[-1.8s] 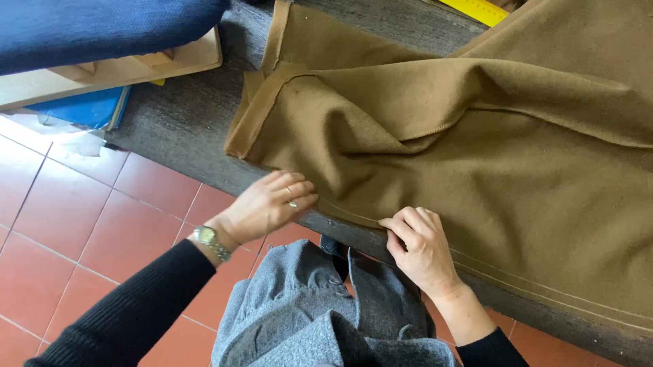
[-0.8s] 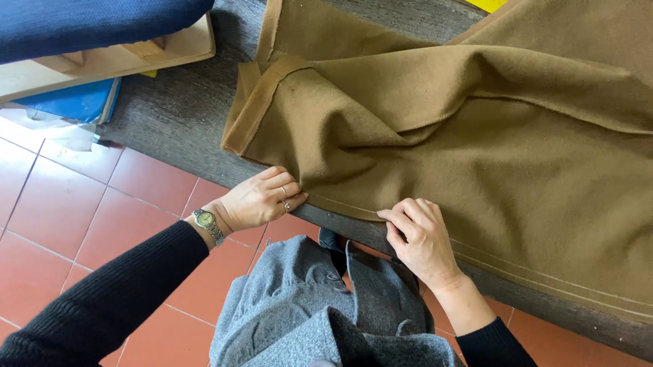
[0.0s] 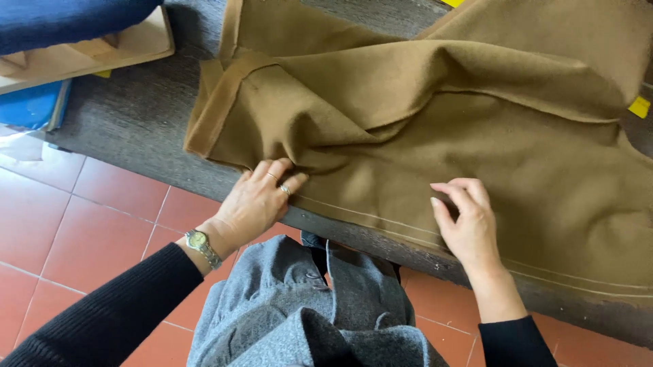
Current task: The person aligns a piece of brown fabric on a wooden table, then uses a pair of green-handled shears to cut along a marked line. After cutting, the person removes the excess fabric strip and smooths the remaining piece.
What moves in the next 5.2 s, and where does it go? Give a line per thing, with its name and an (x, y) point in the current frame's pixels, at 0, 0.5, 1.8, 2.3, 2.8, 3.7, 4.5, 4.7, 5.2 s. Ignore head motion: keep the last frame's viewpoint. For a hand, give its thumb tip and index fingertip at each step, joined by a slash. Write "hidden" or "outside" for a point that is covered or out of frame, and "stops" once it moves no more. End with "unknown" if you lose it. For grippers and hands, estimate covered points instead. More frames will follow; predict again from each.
brown fabric garment piece: (434, 133) (428, 135) (431, 136) (428, 134) (429, 135) (426, 131) (437, 136) (451, 141) (489, 157)
left hand: (283, 203)/(300, 178) (286, 199)/(319, 171) (291, 190)/(341, 181) (292, 214)/(295, 208) (317, 197)/(313, 200) (334, 214)/(384, 202) (403, 212)/(373, 180) (432, 219)/(401, 172) (443, 231)/(406, 172)
right hand: (435, 201)/(435, 188) (461, 245)/(459, 232) (435, 244)/(433, 236) (474, 243)/(469, 243) (490, 222)/(501, 215) (522, 241)/(524, 236) outside outside (638, 306)/(642, 303)

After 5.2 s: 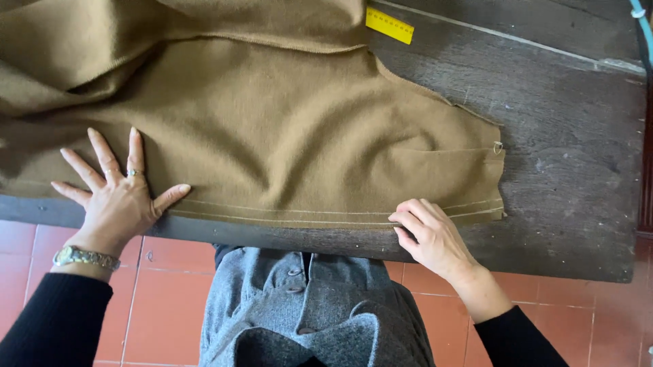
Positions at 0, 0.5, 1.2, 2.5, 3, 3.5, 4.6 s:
brown fabric garment piece: (189, 97) (191, 99) (180, 103) (165, 92) (146, 90) (133, 89) (139, 89)
left hand: (188, 189)/(133, 133) (190, 187)/(134, 130) (188, 187)/(129, 132) (18, 191)/(23, 177) (46, 188)/(67, 182) (34, 184)/(60, 173) (13, 200)/(35, 184)
right hand: (397, 224)/(395, 221) (406, 226)/(405, 231) (477, 209)/(489, 207) (145, 197)/(131, 155) (141, 196)/(134, 155) (140, 196)/(132, 155) (136, 197)/(128, 154)

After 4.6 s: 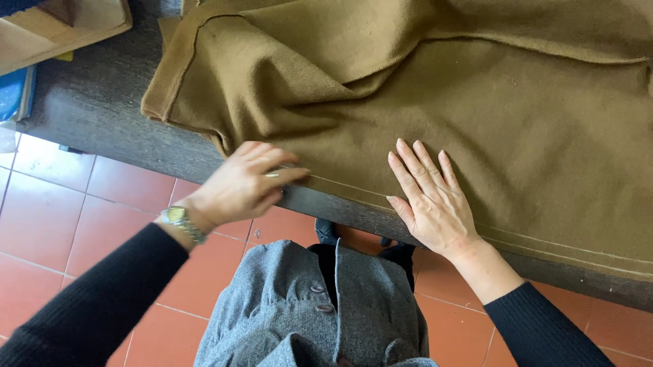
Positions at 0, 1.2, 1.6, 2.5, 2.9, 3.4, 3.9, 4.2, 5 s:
brown fabric garment piece: (428, 92) (422, 95) (415, 92) (428, 93) (425, 89) (449, 93) (489, 107) (532, 108) (594, 119)
left hand: (283, 187)/(304, 175) (371, 180)/(389, 163) (370, 186)/(392, 164) (409, 209)/(440, 200) (409, 217)/(430, 211) (491, 218)/(503, 214) (508, 230)/(562, 220) (535, 226)/(574, 230) (632, 226)/(644, 221)
right hand: (387, 198)/(389, 155) (387, 199)/(391, 157) (430, 178)/(417, 167) (488, 232)/(462, 222) (538, 248)/(511, 238) (629, 254)/(601, 237) outside outside outside

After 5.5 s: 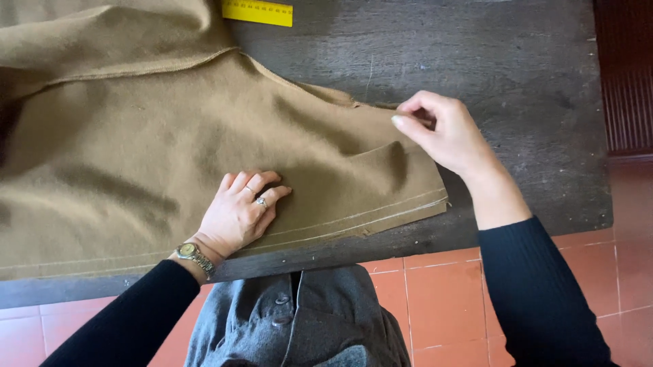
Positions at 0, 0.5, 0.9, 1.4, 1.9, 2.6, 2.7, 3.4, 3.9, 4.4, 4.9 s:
brown fabric garment piece: (143, 133) (141, 136) (140, 137) (141, 137) (145, 137) (148, 137) (149, 138) (194, 139) (198, 138) (205, 136) (216, 136)
left hand: (275, 201)/(284, 193) (275, 201)/(283, 193) (276, 204)/(285, 199) (289, 219)/(287, 212) (307, 249)/(299, 238) (305, 241)/(295, 244) (310, 244)/(298, 244) (340, 225)/(370, 211) (343, 225)/(375, 195) (347, 222)/(379, 208) (345, 229)/(376, 205)
right hand: (400, 122)/(398, 115) (416, 171)/(424, 164) (407, 195)/(411, 186) (411, 203)/(412, 193) (409, 197)/(413, 188) (405, 199)/(411, 189) (408, 199)/(413, 190) (422, 175)/(429, 175) (420, 181)/(426, 177) (422, 178)/(433, 181) (423, 183)/(429, 177)

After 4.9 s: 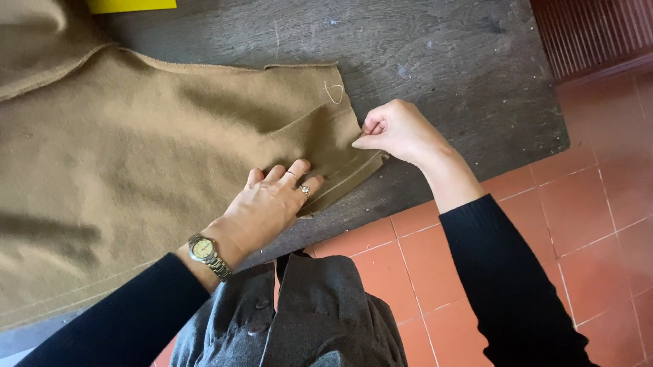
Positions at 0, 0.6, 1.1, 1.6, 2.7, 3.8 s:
brown fabric garment piece: (102, 148) (99, 152) (115, 140) (148, 164) (201, 174) (197, 181)
left hand: (287, 216)/(314, 184) (292, 200)/(331, 180) (302, 209)/(323, 175) (365, 176)/(356, 167) (362, 168)/(364, 158) (300, 214)/(315, 203)
right hand: (356, 149)/(363, 141) (360, 150)/(372, 143) (383, 129)/(375, 136) (375, 141)/(376, 135) (388, 113)/(379, 110) (384, 151)/(382, 165)

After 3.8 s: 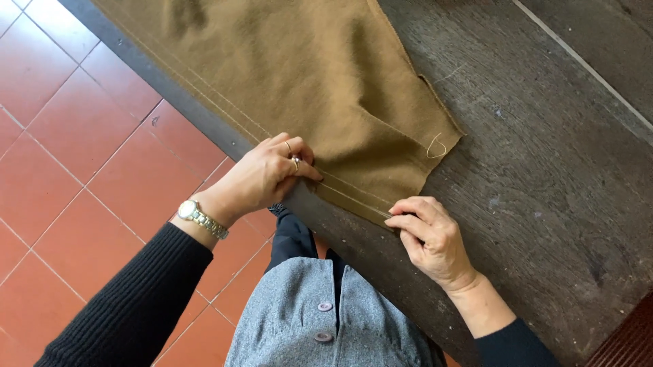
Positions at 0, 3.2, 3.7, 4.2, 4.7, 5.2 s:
brown fabric garment piece: (281, 66) outside (292, 65) (317, 75) (320, 79) (321, 86)
green-handled shears: hidden outside (569, 187) (505, 213) stops
left hand: (301, 175)/(318, 183) (376, 221)/(370, 217) (367, 233)/(399, 219) (387, 216)/(392, 207) (406, 220)/(396, 209) (389, 211)/(392, 204)
right hand: (402, 221)/(389, 226) outside (535, 232)/(522, 212) (494, 251)/(484, 236) stops

